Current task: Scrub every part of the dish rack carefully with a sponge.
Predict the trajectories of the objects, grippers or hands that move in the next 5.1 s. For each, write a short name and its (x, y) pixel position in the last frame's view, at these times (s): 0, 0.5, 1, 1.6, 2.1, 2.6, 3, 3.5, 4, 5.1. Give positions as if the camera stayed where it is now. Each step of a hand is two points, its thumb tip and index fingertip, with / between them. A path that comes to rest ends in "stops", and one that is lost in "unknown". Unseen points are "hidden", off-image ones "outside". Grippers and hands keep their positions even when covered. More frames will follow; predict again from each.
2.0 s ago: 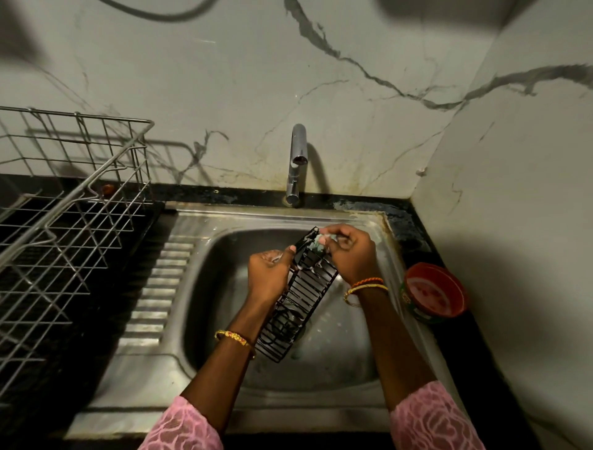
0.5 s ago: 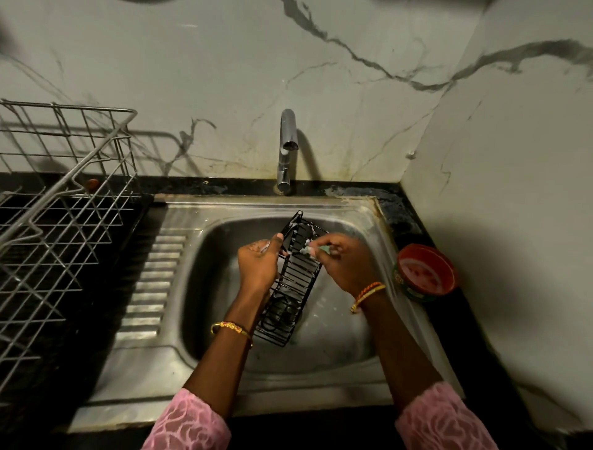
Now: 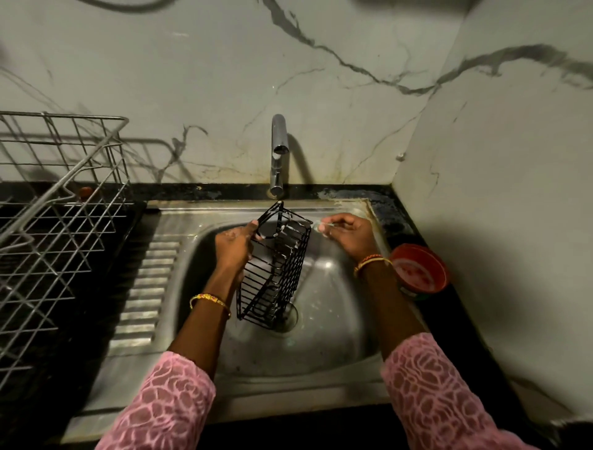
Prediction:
black wire dish rack basket: (275, 266) (272, 269) (274, 266) (280, 259) (283, 269) (293, 277) (286, 278) (286, 274) (293, 275) (298, 273)
small green sponge: (322, 227) (303, 230) (326, 232) (326, 213) (327, 223) (317, 248) (301, 224) (308, 248) (322, 273) (304, 286)
left hand: (256, 222)/(258, 233) (255, 221)/(259, 233) (254, 221)/(258, 235) (258, 215)/(262, 231) (261, 225)/(265, 244) (286, 219)/(286, 252) (291, 221)/(279, 257) (273, 225)/(265, 265) (261, 234)/(256, 275) (246, 263)/(250, 283)
right hand: (320, 233)/(324, 225) (296, 231)/(293, 226) (324, 237)/(327, 230) (318, 213)/(320, 208) (319, 228)/(321, 221) (311, 248)/(308, 244) (303, 227)/(304, 219) (302, 249)/(296, 239) (316, 268)/(316, 269) (294, 286)/(291, 284)

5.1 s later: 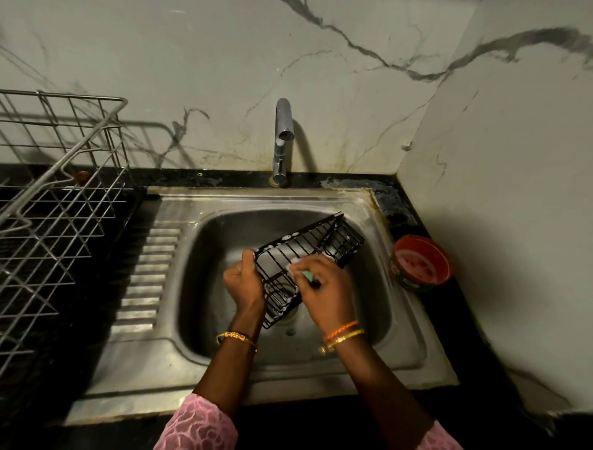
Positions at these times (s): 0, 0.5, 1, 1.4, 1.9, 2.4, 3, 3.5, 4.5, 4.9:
black wire dish rack basket: (300, 263) (306, 264) (295, 265) (282, 254) (284, 246) (295, 250) (294, 271) (300, 276) (303, 281) (301, 282)
small green sponge: (307, 276) (291, 246) (339, 282) (326, 251) (314, 212) (330, 190) (287, 211) (269, 223) (322, 215) (328, 214)
left hand: (248, 252)/(252, 272) (253, 251)/(264, 261) (244, 228)/(256, 257) (284, 185)/(275, 222) (212, 223)/(251, 230) (238, 213)/(261, 249) (246, 228)/(263, 258) (249, 230)/(269, 254) (249, 234)/(265, 263) (244, 237)/(261, 267)
right hand: (297, 276)/(294, 274) (291, 246)/(284, 245) (328, 280)/(329, 275) (312, 255)/(311, 228) (306, 203)/(309, 203) (334, 180)/(337, 183) (296, 215)/(289, 205) (281, 233)/(266, 220) (326, 218)/(321, 213) (334, 216)/(331, 206)

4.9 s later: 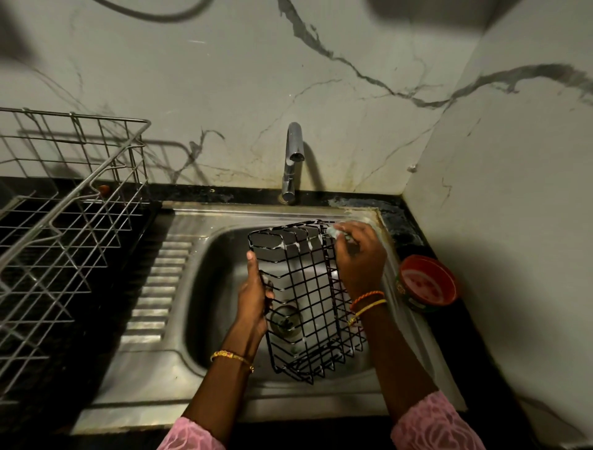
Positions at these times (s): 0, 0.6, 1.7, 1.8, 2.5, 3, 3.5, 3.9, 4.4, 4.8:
small green sponge: (335, 233) (341, 228) (307, 240) (330, 234) (309, 247) (287, 255) (293, 258) (313, 249) (334, 242) (339, 237)
right hand: (341, 235)/(339, 225) (347, 226)/(343, 216) (324, 244)/(316, 236) (343, 235)/(336, 226) (322, 248)/(315, 240) (293, 257)/(287, 253) (288, 264)/(284, 260) (309, 251)/(303, 246) (336, 241)/(332, 237) (340, 234)/(337, 232)

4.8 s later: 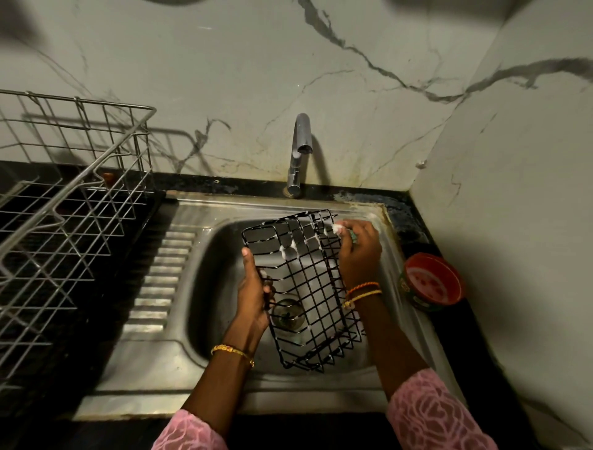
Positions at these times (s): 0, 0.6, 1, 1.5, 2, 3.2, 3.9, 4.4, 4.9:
small green sponge: (345, 232) (350, 232) (324, 243) (304, 250) (285, 259) (304, 245) (328, 241) (328, 245) (329, 250)
right hand: (346, 230)/(343, 227) (348, 227)/(345, 223) (321, 256)/(317, 242) (318, 256)/(302, 246) (300, 265)/(282, 257) (320, 244)/(310, 239) (319, 241)/(321, 235) (325, 241)/(329, 238) (324, 252)/(329, 245)

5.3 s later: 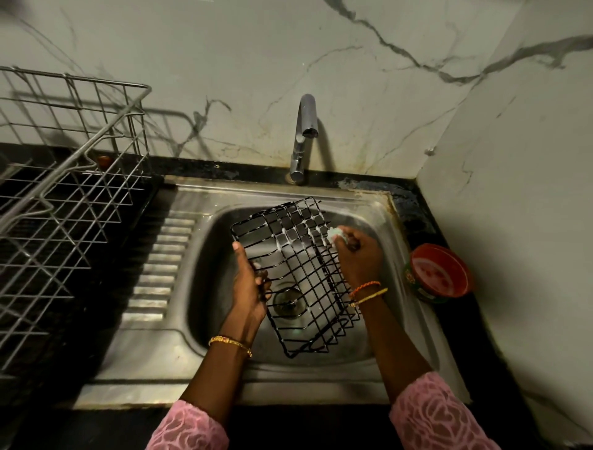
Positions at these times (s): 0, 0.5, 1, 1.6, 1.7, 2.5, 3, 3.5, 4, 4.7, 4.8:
small green sponge: (337, 236) (313, 245) (315, 246) (307, 256) (296, 261) (304, 271) (315, 268) (289, 279) (318, 258) (322, 261) (329, 252)
right hand: (336, 236)/(339, 230) (312, 245)/(312, 235) (316, 243)/(315, 236) (300, 256)/(299, 248) (293, 259)/(292, 251) (306, 272)/(303, 262) (318, 266)/(314, 256) (294, 279)/(287, 268) (322, 260)/(314, 249) (331, 265)/(318, 253) (338, 252)/(329, 244)

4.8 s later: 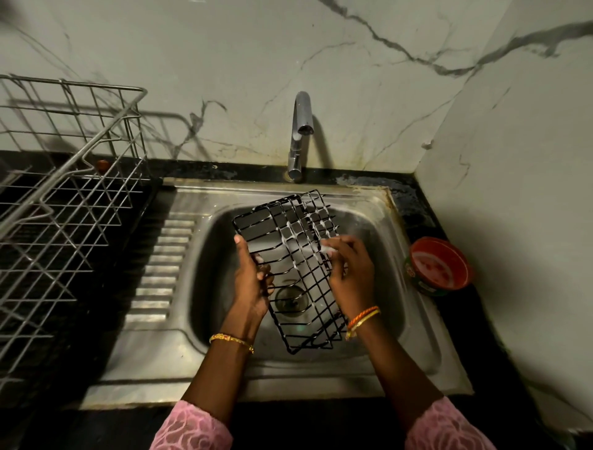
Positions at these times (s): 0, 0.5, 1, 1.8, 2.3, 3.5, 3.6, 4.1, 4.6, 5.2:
black wire dish rack basket: (296, 270) (295, 273) (294, 274) (290, 269) (282, 253) (285, 255) (287, 254) (281, 256) stops
small green sponge: (328, 248) (344, 244) (330, 264) (318, 260) (317, 246) (308, 257) (299, 263) (320, 258) (335, 245) (325, 248)
left hand: (238, 237)/(260, 263) (236, 240)/(257, 264) (237, 242)/(258, 267) (230, 240)/(253, 264) (226, 222)/(245, 247) (227, 229)/(247, 250) (226, 230)/(246, 251) (222, 232)/(244, 253) stops
right hand: (337, 248)/(328, 240) (346, 246)/(344, 235) (331, 269)/(325, 256) (317, 259)/(312, 251) (310, 247)/(310, 240) (301, 258)/(301, 248) (295, 269)/(291, 256) (309, 257)/(310, 248) (326, 245)/(324, 237) (326, 243)/(324, 236)

